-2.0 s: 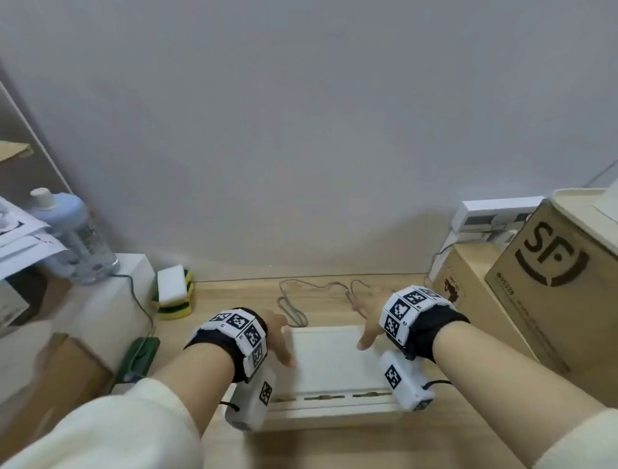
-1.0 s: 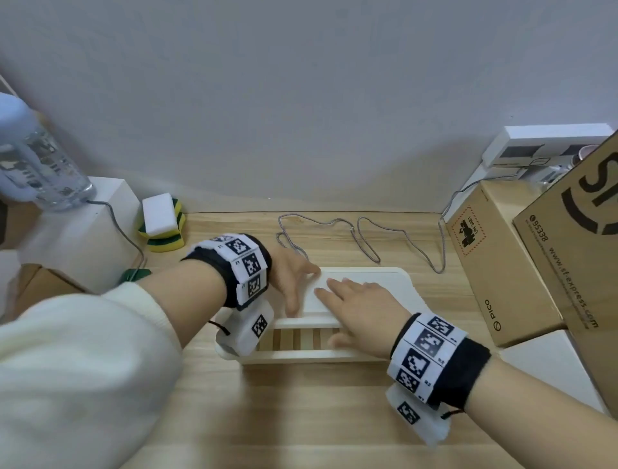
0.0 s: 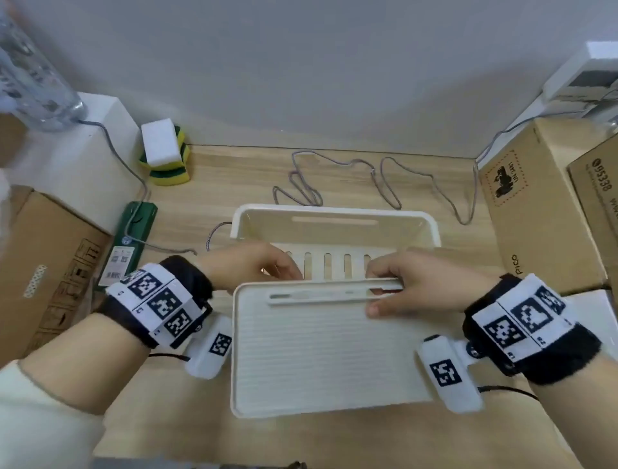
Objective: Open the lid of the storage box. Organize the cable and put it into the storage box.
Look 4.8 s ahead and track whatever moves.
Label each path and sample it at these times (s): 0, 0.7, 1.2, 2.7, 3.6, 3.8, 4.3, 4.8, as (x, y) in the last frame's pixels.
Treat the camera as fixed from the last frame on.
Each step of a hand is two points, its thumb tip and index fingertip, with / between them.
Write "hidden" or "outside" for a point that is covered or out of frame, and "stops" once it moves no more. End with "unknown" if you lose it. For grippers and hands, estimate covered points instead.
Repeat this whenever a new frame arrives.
white ribbed box lid: (333, 346) (324, 383) (311, 331) hidden hidden hidden hidden hidden
gray braided cable: (348, 164) (348, 164) (294, 180) (244, 136) (245, 147) (245, 151) (242, 149) (266, 139)
left hand: (289, 291)/(294, 287) (282, 274)/(303, 264) (224, 167)/(231, 160) (220, 139)/(224, 114) (236, 86)/(242, 94) (240, 83)/(247, 92) (233, 69)/(240, 77) (271, 138)/(263, 136)
right hand: (362, 311)/(384, 301) (316, 362)/(301, 340) (276, 154)/(270, 154) (253, 134)/(251, 147) (264, 176)/(260, 171) (270, 180)/(256, 167) (269, 184)/(258, 174) (254, 118)/(257, 104)

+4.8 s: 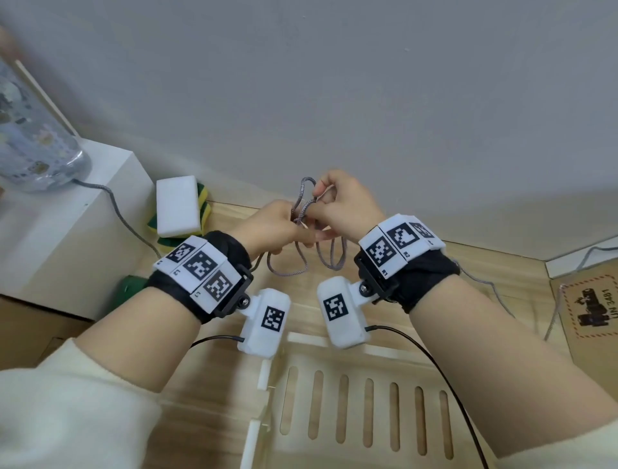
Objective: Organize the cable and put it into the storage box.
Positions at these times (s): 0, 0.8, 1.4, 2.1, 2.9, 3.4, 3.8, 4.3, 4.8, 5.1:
cream slotted storage box: (369, 408) (369, 408) (369, 408) (369, 408) (369, 408) (369, 408) (369, 408) (369, 408) (374, 418) (372, 359)
gray braided cable: (311, 222) (313, 225) (305, 230) (326, 210) (335, 215) (354, 228) (350, 219) (382, 237) (402, 238) (411, 233)
left hand: (324, 235)/(315, 234) (309, 186)/(306, 211) (335, 221)/(323, 223) (349, 182)/(351, 200) (368, 223)/(358, 223) (391, 237)/(381, 232) (387, 203)/(390, 210) (394, 266)/(387, 258) (410, 254)/(419, 258) (414, 256)/(426, 258)
right hand: (306, 206)/(314, 193) (370, 239)/(392, 194) (356, 233)/(347, 243) (369, 283)/(376, 289) (408, 261)/(406, 273) (362, 253)/(367, 280) (415, 262)/(405, 265) (410, 228)/(405, 244) (428, 379)/(405, 359) (410, 307)/(403, 297)

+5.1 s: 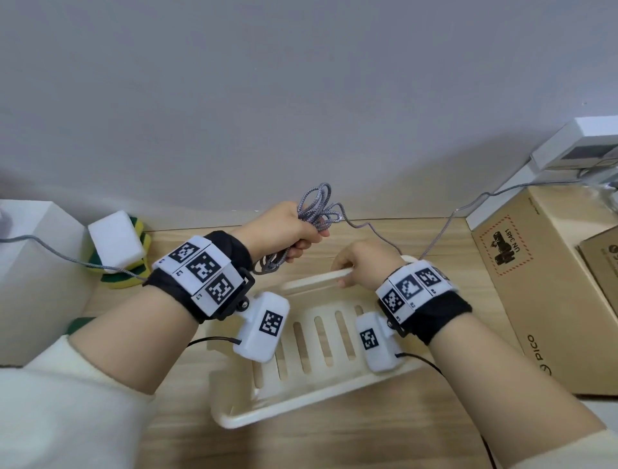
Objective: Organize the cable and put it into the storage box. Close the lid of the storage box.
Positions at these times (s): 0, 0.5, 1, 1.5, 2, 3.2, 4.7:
white ribbed box lid: outside outside outside outside outside hidden (333, 438)
cream slotted storage box: (321, 338) (320, 277) (320, 277) (320, 277) (320, 277) (324, 259) (329, 317)
gray braided cable: (309, 219) (317, 248) (325, 261) (329, 268) (323, 273) (280, 273) (280, 273)
left hand: (319, 237)/(326, 237) (320, 263)/(321, 265) (328, 278)/(320, 279) (336, 281)/(325, 283) (325, 283)/(324, 281) (221, 234)/(226, 227) (136, 438)/(172, 424)
right hand: (336, 283)/(331, 277) (356, 223)/(355, 213) (361, 248)/(360, 249) (401, 255)/(392, 253) (398, 288)/(397, 288) (309, 298)/(290, 284) (542, 434)/(467, 399)

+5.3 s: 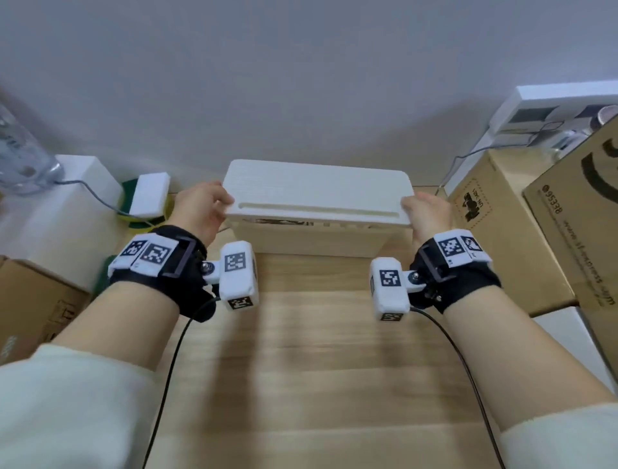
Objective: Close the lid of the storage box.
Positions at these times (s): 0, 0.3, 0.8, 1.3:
left hand: (232, 204)/(232, 190) (242, 182)/(246, 189) (246, 190)/(238, 201) (243, 197)/(239, 217)
right hand: (403, 205)/(399, 198) (377, 198)/(378, 190) (382, 205)/(387, 193) (381, 207)/(388, 193)

